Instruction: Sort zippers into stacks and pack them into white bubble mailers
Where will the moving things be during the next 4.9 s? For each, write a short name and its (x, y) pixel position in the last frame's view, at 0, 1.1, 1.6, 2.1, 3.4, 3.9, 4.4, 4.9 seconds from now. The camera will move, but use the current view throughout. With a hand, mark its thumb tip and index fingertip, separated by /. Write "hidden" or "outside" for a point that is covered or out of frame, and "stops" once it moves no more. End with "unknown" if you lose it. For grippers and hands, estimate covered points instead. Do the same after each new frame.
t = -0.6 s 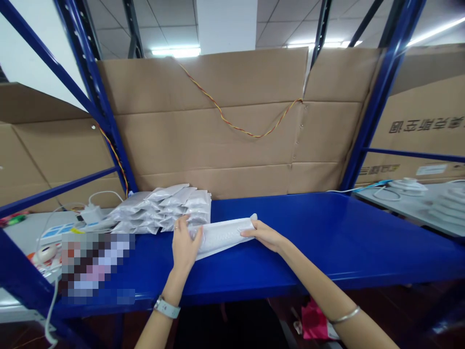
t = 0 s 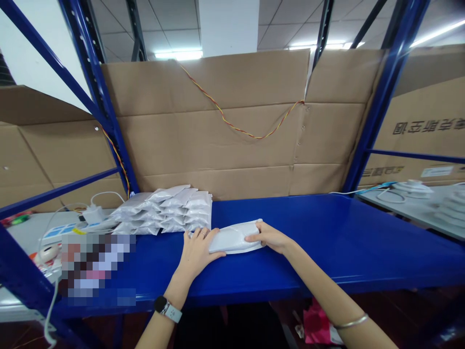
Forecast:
white bubble mailer: (231, 239) (238, 235) (244, 234) (244, 234) (240, 198) (237, 197) (233, 194) (233, 194)
dark green and grey zipper bundle: hidden (306, 229) (293, 224) (293, 233) (354, 229) (349, 231) (344, 233) (338, 235)
left hand: (225, 253)/(219, 230) (225, 251)/(221, 232) (226, 248)/(222, 232) (226, 248)/(222, 232) (231, 204)/(232, 198) (238, 212)/(239, 203) (229, 205)/(233, 201) (225, 200)/(228, 199)
right hand: (247, 241)/(242, 234) (327, 232)/(322, 229) (312, 232)/(306, 217) (268, 235)/(273, 226) (399, 223)/(387, 220) unknown

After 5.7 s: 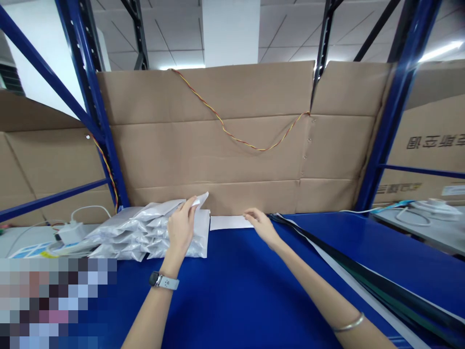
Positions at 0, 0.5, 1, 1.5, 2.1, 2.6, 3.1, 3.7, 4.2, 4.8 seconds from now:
white bubble mailer: (193, 205) (224, 216) (227, 218) (229, 221) (235, 223) (235, 222) (237, 222) (237, 219) (225, 215) (191, 211)
maroon, teal and white zipper bundle: hidden hidden hidden hidden hidden hidden hidden (283, 221) (285, 221) (291, 233)
left hand: (195, 207)/(196, 200) (202, 204)/(204, 213) (202, 206)/(203, 215) (200, 208)/(202, 217) (201, 209)/(203, 218) (202, 209)/(204, 217) (206, 209)/(208, 217) (205, 209)/(201, 219) (195, 206)/(194, 213) (160, 199)/(163, 203)
right hand: (249, 215)/(245, 213) (253, 218)/(249, 214) (251, 224)/(248, 220) (251, 231)/(247, 221) (256, 235)/(249, 223) (257, 237)/(248, 222) (257, 232)/(249, 217) (273, 228)/(265, 216) (292, 223)/(286, 215) (314, 235)/(306, 226)

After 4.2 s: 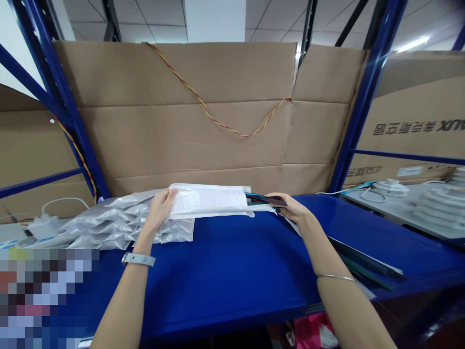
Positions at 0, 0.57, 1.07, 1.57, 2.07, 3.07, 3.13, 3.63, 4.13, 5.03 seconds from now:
white bubble mailer: (209, 201) (175, 197) (203, 195) (224, 194) (223, 204) stops
maroon, teal and white zipper bundle: (264, 202) (271, 212) (271, 224) (270, 225) (271, 221) (236, 216) (235, 220) (276, 192) (294, 202) (321, 249)
left hand: (177, 191)/(177, 199) (139, 184)/(143, 189) unknown
right hand: (270, 203)/(266, 197) (289, 212)/(284, 205) (290, 218)/(283, 215) (289, 220)/(281, 216) (285, 218)/(277, 215) (247, 215)/(242, 225) (244, 214)/(240, 222) (285, 160)/(285, 170) (267, 188)/(274, 190) (224, 216)/(220, 208)

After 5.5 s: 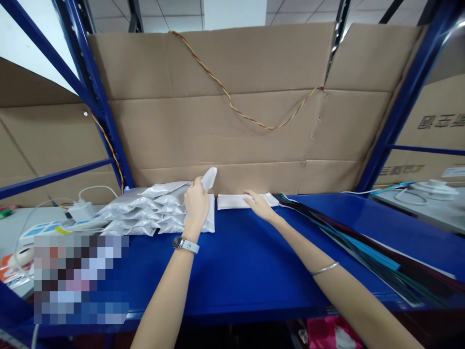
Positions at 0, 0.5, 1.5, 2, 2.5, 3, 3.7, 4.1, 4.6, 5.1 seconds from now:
white bubble mailer: (206, 182) (232, 195) (239, 207) (244, 208) (244, 208) (234, 204) (245, 195) (251, 196) (246, 201) (246, 201)
white, black and maroon zipper bundle: hidden hidden hidden hidden (278, 203) (293, 205) (308, 231) (290, 228) (270, 226) (276, 230)
left hand: (202, 188)/(206, 180) (212, 191)/(219, 188) (217, 199)/(224, 197) (218, 200)/(226, 197) (218, 194)/(224, 195) (210, 190)/(211, 191) (230, 181)/(225, 177) (256, 204)/(253, 203) (254, 218)/(255, 221) (261, 219)/(263, 217)
right hand: (244, 198)/(241, 192) (258, 187)/(256, 187) (260, 209)/(255, 203) (266, 214)/(258, 206) (266, 211)/(262, 203) (310, 209)/(301, 200) (332, 229)/(318, 222) (313, 226)/(301, 219) (291, 226)/(278, 216) (263, 222)/(270, 223)

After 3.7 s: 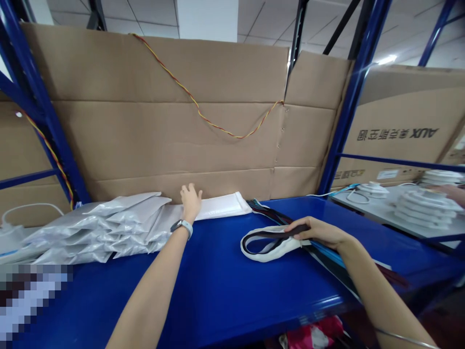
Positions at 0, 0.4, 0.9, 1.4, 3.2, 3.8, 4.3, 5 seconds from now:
white, black and maroon zipper bundle: (275, 242) (257, 242) (236, 242) (239, 249) (325, 249) (325, 260) stops
white bubble mailer: (164, 223) (164, 223) (164, 223) (164, 223) (164, 223) (157, 230) (180, 204) (190, 214)
left hand: (202, 192)/(198, 188) (227, 216)/(226, 214) (224, 232)/(226, 234) (229, 234)/(232, 230) (222, 237)/(224, 237) (169, 222)/(179, 218) (156, 199)/(165, 193) (163, 206)/(169, 202)
right hand: (297, 238)/(286, 231) (279, 236)/(269, 229) (259, 238)/(248, 228) (231, 237)/(239, 237) (341, 255)/(337, 243) (224, 227)/(222, 220) (221, 200)/(218, 196) (225, 204)/(223, 203)

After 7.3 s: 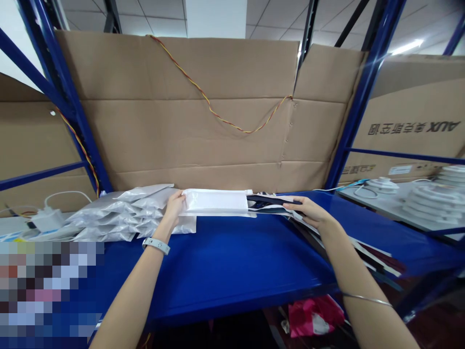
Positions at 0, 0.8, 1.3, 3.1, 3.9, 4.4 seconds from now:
white bubble mailer: (217, 203) (223, 200) (228, 198) (228, 198) (228, 198) (248, 202)
navy, black and pale pink zipper bundle: (275, 205) (267, 239) (262, 236) hidden (330, 238) (330, 238)
white bubble mailer: (186, 225) (186, 225) (186, 225) (186, 225) (182, 213) (190, 240)
right hand: (284, 208)/(279, 201) (282, 235)/(277, 231) (272, 233)/(268, 230) unknown

